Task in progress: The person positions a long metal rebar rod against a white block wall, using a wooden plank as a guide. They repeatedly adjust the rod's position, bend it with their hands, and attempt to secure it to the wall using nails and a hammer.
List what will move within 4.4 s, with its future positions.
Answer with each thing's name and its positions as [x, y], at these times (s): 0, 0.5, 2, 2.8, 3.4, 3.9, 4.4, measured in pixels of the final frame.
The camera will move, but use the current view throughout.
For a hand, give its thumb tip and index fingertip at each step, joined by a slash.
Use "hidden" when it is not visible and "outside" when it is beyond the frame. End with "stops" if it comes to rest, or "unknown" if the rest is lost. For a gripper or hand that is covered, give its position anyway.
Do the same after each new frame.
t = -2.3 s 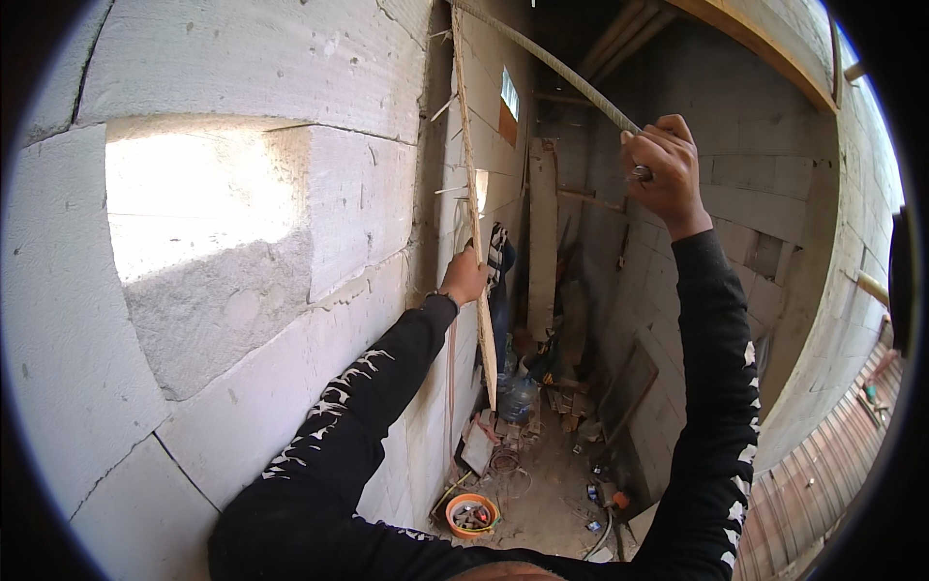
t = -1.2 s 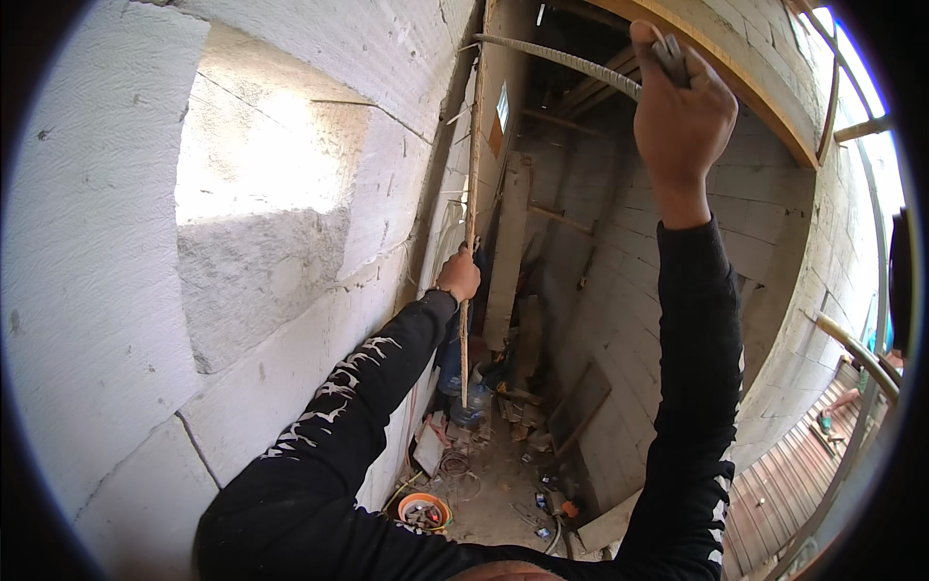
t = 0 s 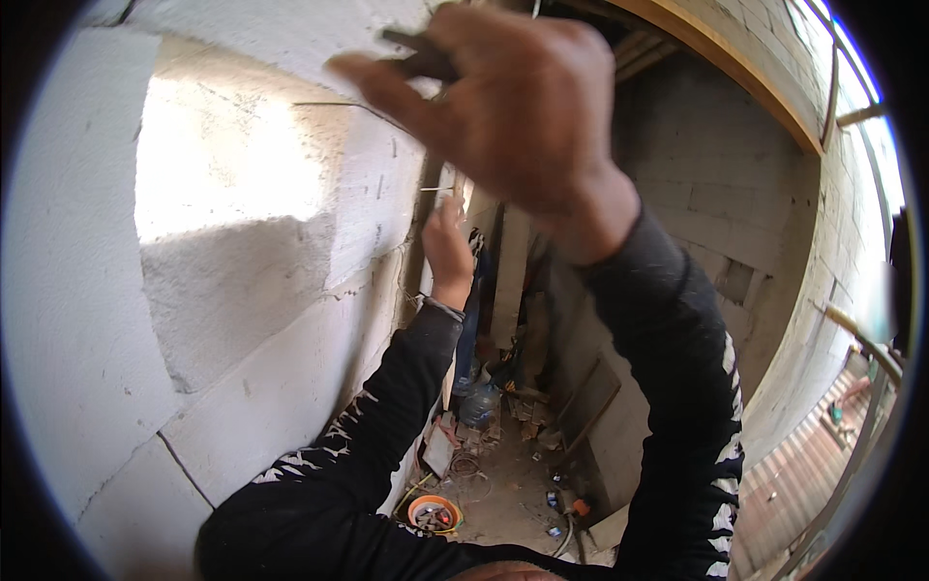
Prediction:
metal rebar crowbar: [421, 55] [484, 126] [531, 30] [597, 34] [549, 27] [590, 11] [526, 9]
left hand: [459, 199]/[456, 192] [497, 145]/[504, 132] [419, 329]/[436, 328] [452, 349]/[455, 349] [454, 361]/[454, 358] [458, 363]/[458, 357] [477, 371]/[476, 367]
right hand: [362, 83]/[438, 64] [396, 391]/[451, 384] [541, 52]/[530, 57] [637, 62]/[630, 69] [578, 63]/[578, 69] [645, 58]/[647, 68] [549, 30]/[547, 37]

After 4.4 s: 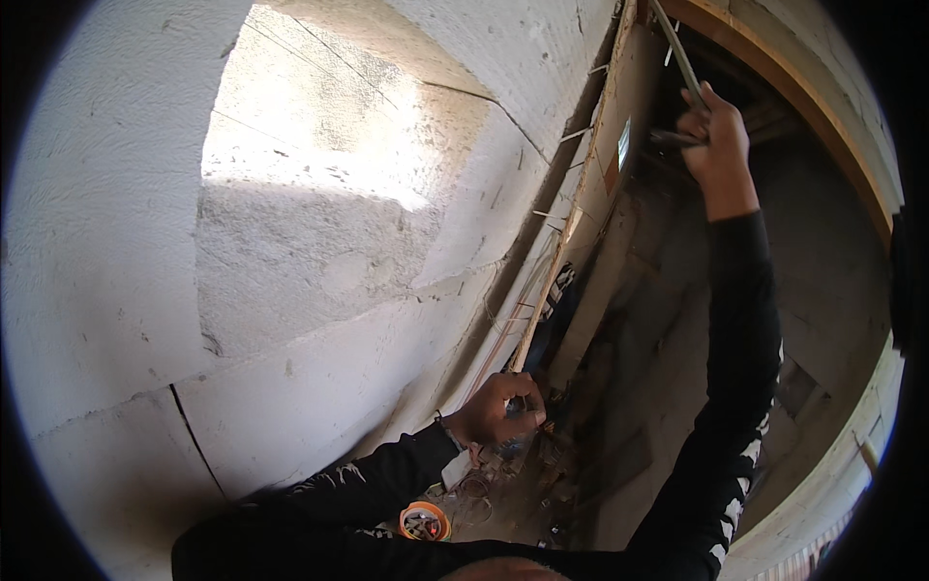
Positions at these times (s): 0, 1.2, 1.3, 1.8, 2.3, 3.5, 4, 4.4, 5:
metal rebar crowbar: [679, 55] [649, 48] [655, 56] [712, 52] [730, 54] [674, 35] [672, 17] [658, 16] [684, 19]
left hand: [539, 418]/[538, 413] [488, 367]/[478, 335] [457, 274]/[427, 236] [370, 249]/[263, 205] [366, 248]/[291, 241] [363, 270]/[274, 239] [353, 248]/[271, 219] [374, 259]/[303, 230] [356, 267]/[293, 228]
right hand: [699, 84]/[696, 90] [656, 69]/[644, 70] [664, 75]/[651, 72] [730, 79]/[726, 82] [782, 112]/[783, 121] [680, 70]/[676, 78] [683, 55]/[680, 64] [668, 66]/[666, 68] [697, 59]/[698, 62]

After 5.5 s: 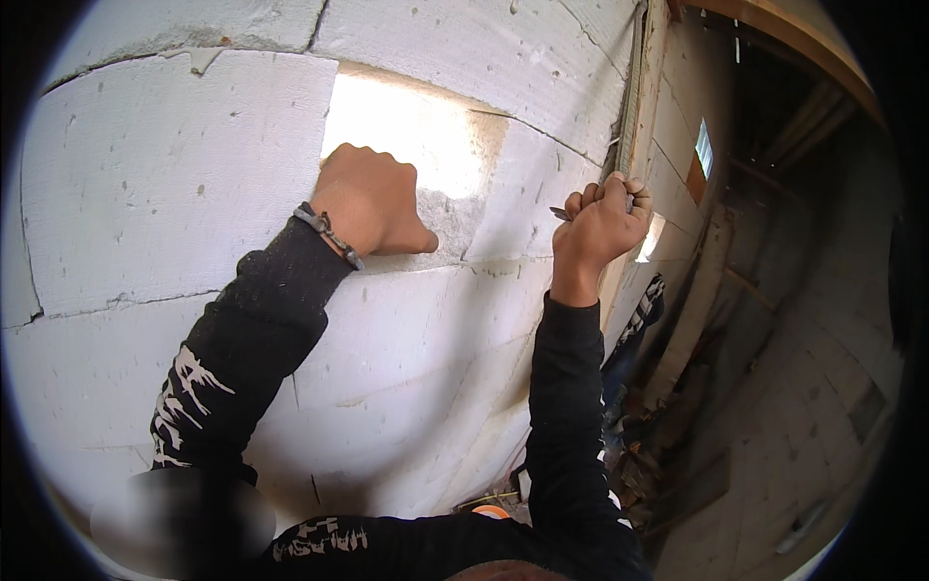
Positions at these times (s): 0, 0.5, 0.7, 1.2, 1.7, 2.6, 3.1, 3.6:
metal rebar crowbar: [633, 102] [644, 31] [646, 12] [649, 30] [651, 32] [654, 35] [695, 67] [648, 70]
left hand: [411, 240]/[368, 217] [407, 237]/[369, 207] [388, 238]/[350, 211] [394, 239]/[358, 210] [388, 238]/[357, 207] [407, 236]/[373, 212] [410, 238]/[373, 217] [408, 238]/[374, 224]
right hand: [619, 174]/[629, 184] outside [670, 23]/[674, 28] [662, 45]/[669, 51] [739, 23]/[736, 24] [650, 69]/[649, 69] [714, 95]/[719, 96] [635, 120]/[651, 139]

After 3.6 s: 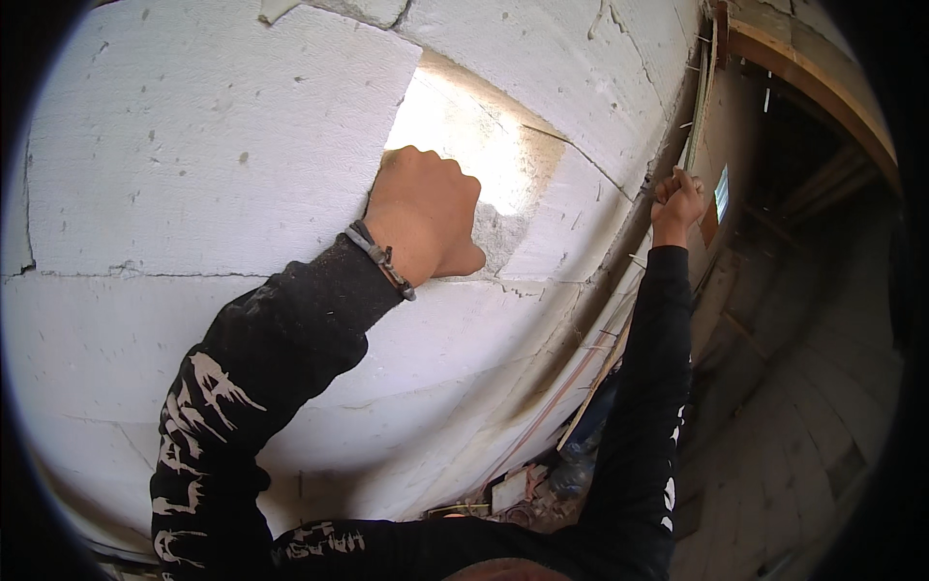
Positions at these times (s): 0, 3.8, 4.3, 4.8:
left hand: [450, 246]/[417, 227] [400, 177]/[419, 148] [475, 239]/[485, 209] [469, 247]/[487, 219]
right hand: [676, 163]/[688, 184] [573, 503]/[573, 507] [638, 477]/[636, 483] unknown

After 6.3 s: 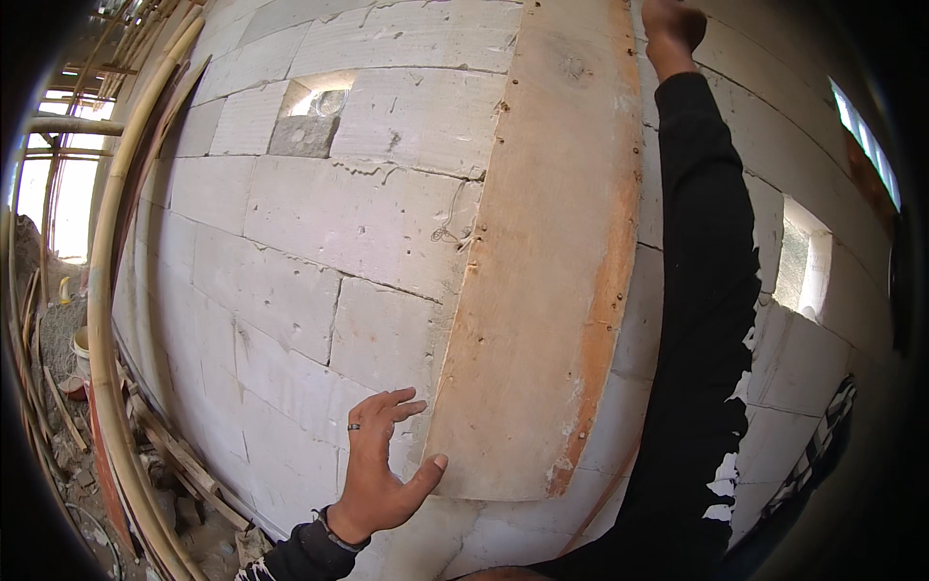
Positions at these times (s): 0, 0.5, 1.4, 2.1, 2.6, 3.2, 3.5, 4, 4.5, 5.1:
metal rebar crowbar: [641, 2] outside [642, 5] outside outside outside outside outside outside outside
plywood plank with nails: [559, 240] [559, 240] [555, 216] [554, 218] [548, 202] [554, 212] [545, 217] [555, 221] [580, 199] [552, 224]
left hand: [437, 462]/[418, 408] [436, 459]/[414, 406] [448, 411]/[441, 413] [448, 422]/[443, 421] [451, 427]/[443, 414] [453, 448]/[445, 429] [444, 446]/[440, 423] [437, 436]/[434, 415] [448, 445]/[446, 421] [441, 461]/[435, 432]
right hand: outside/[661, 6] [630, 14]/[626, 38] [661, 49]/[658, 67] [648, 17]/[644, 40] unknown

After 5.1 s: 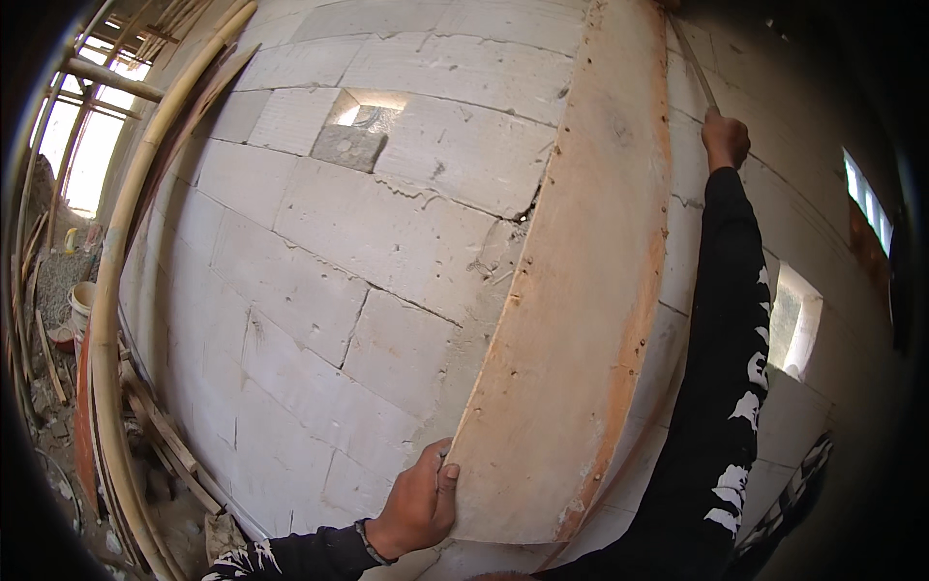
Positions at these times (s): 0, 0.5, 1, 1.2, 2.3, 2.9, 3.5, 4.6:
metal rebar crowbar: [694, 65] [716, 85] [694, 49] [710, 84] [708, 24] [683, 4] [781, 157] [783, 129]
plywood plank with nails: [588, 276] [589, 273] [587, 279] [598, 285] [600, 267] [590, 278] [588, 269] [687, 352]
left hand: [460, 469]/[456, 444] [458, 457]/[458, 434] [460, 466]/[458, 440] [466, 472]/[464, 444] [476, 496]/[472, 462] [498, 492]/[473, 452] [499, 475]/[505, 456] outside/[549, 537]
right hand: [714, 105]/[724, 128] [743, 134]/[750, 161] [713, 77]/[719, 102] [726, 130]/[733, 149] [741, 34]/[743, 56] outside [830, 225]/[822, 249] [816, 190]/[818, 217]

